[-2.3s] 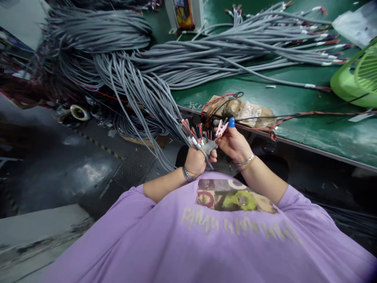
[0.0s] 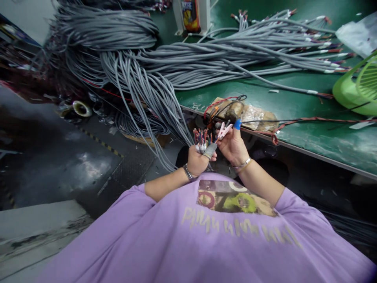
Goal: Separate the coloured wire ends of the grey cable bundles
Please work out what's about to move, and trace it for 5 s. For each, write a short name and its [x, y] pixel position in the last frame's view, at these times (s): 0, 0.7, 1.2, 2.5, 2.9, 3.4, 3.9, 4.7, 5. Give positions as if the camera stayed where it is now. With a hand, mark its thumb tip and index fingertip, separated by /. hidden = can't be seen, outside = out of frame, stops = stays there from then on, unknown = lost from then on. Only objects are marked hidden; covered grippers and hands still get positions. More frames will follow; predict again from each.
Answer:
grey cable bundle with coloured wire ends: [201, 145] [201, 146] [198, 147] [191, 145] [199, 148] [195, 146] [192, 142] [203, 138] [206, 140]
left hand: [221, 146]/[214, 152] [216, 146]/[218, 153] [216, 150]/[215, 156] [209, 146]/[206, 153] [217, 154]/[208, 162] [213, 149]/[206, 159] [209, 147]/[202, 155] [221, 147]/[212, 153] [223, 149]/[213, 154]
right hand: [239, 117]/[222, 128] [241, 137]/[236, 140] [236, 151]/[233, 148] [211, 153]/[216, 155] [210, 152]/[213, 150] [212, 147]/[216, 150] [214, 150]/[217, 150] [234, 117]/[219, 128] [233, 116]/[220, 128]

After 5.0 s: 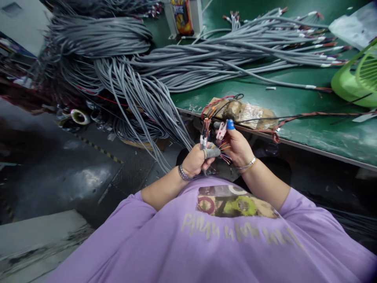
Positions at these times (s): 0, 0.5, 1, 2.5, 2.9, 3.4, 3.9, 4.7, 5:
grey cable bundle with coloured wire ends: [204, 141] [200, 146] [199, 142] [198, 142] [201, 138] [200, 140] [196, 144] [202, 143] [200, 144]

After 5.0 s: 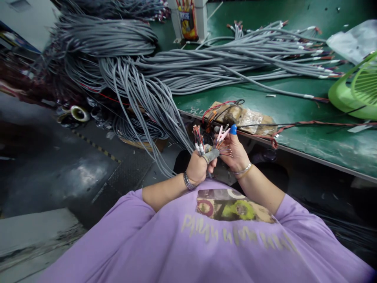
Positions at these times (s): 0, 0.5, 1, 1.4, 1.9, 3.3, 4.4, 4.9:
right hand: [231, 122]/[220, 133] [230, 123]/[220, 131] [230, 122]/[219, 131] [231, 122]/[220, 132] [229, 124]/[222, 131] [226, 125]/[221, 132] [220, 148]/[215, 143] [215, 151]/[211, 144]

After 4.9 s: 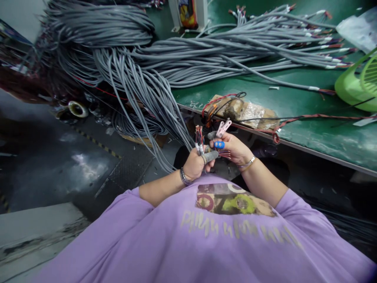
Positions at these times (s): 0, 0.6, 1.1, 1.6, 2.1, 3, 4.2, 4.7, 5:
grey cable bundle with coloured wire ends: [200, 146] [195, 144] [197, 138] [201, 140] [199, 146] [201, 147] [200, 140] [201, 141] [198, 144]
left hand: [219, 152]/[211, 160] [215, 145]/[210, 155] [218, 137]/[213, 148] [220, 139]/[215, 151] [218, 146]/[213, 158] [219, 150]/[214, 160] [221, 140]/[217, 150] [220, 143]/[217, 154] [218, 144]/[216, 155]
right hand: [215, 146]/[211, 138] [217, 136]/[215, 134] [236, 113]/[220, 126] [231, 115]/[220, 127] [230, 133]/[221, 142] [217, 150]/[219, 148] unknown

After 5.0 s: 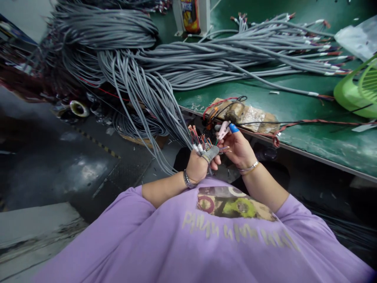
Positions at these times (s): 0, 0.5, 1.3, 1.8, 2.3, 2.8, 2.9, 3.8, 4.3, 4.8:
grey cable bundle with coloured wire ends: [199, 146] [201, 144] [197, 150] [205, 151] [205, 150] [196, 147] [196, 147] [197, 149] [194, 146] [194, 147]
left hand: [218, 146]/[216, 157] [220, 141]/[218, 153] [216, 150]/[213, 162] [225, 156]/[217, 166] [224, 156]/[218, 164] [217, 148]/[213, 156] [216, 149]/[214, 157] [216, 151]/[215, 159] [215, 146]/[211, 155] [215, 147]/[211, 155]
right hand: [233, 120]/[221, 131] [235, 119]/[215, 131] [230, 139]/[222, 144] [219, 148]/[219, 150] [216, 149]/[220, 153] [218, 147]/[218, 149] [215, 147]/[216, 148] [211, 145]/[215, 148] [214, 145]/[217, 147] [223, 144]/[224, 148]

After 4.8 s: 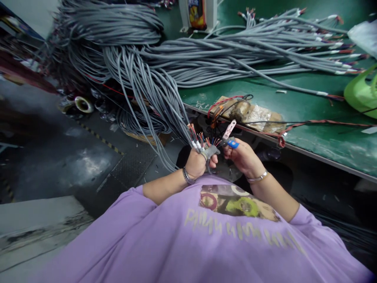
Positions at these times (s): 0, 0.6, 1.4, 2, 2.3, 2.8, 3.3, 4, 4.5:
grey cable bundle with coloured wire ends: [198, 145] [203, 145] [207, 139] [205, 143] [203, 139] [205, 138] [203, 143] [204, 140] [205, 140]
left hand: [219, 146]/[215, 153] [222, 153]/[217, 160] [229, 144]/[225, 152] [227, 148]/[222, 157] [226, 145]/[223, 152] [228, 143]/[223, 150] [226, 146]/[220, 154] [226, 140]/[223, 148] [228, 141]/[223, 149]
right hand: [228, 143]/[228, 147] [228, 135]/[234, 140] [241, 115]/[225, 128] [241, 115]/[225, 129] [237, 118]/[225, 127] [237, 114]/[226, 127] [242, 115]/[225, 126] [240, 114]/[225, 126] [237, 115]/[225, 127]

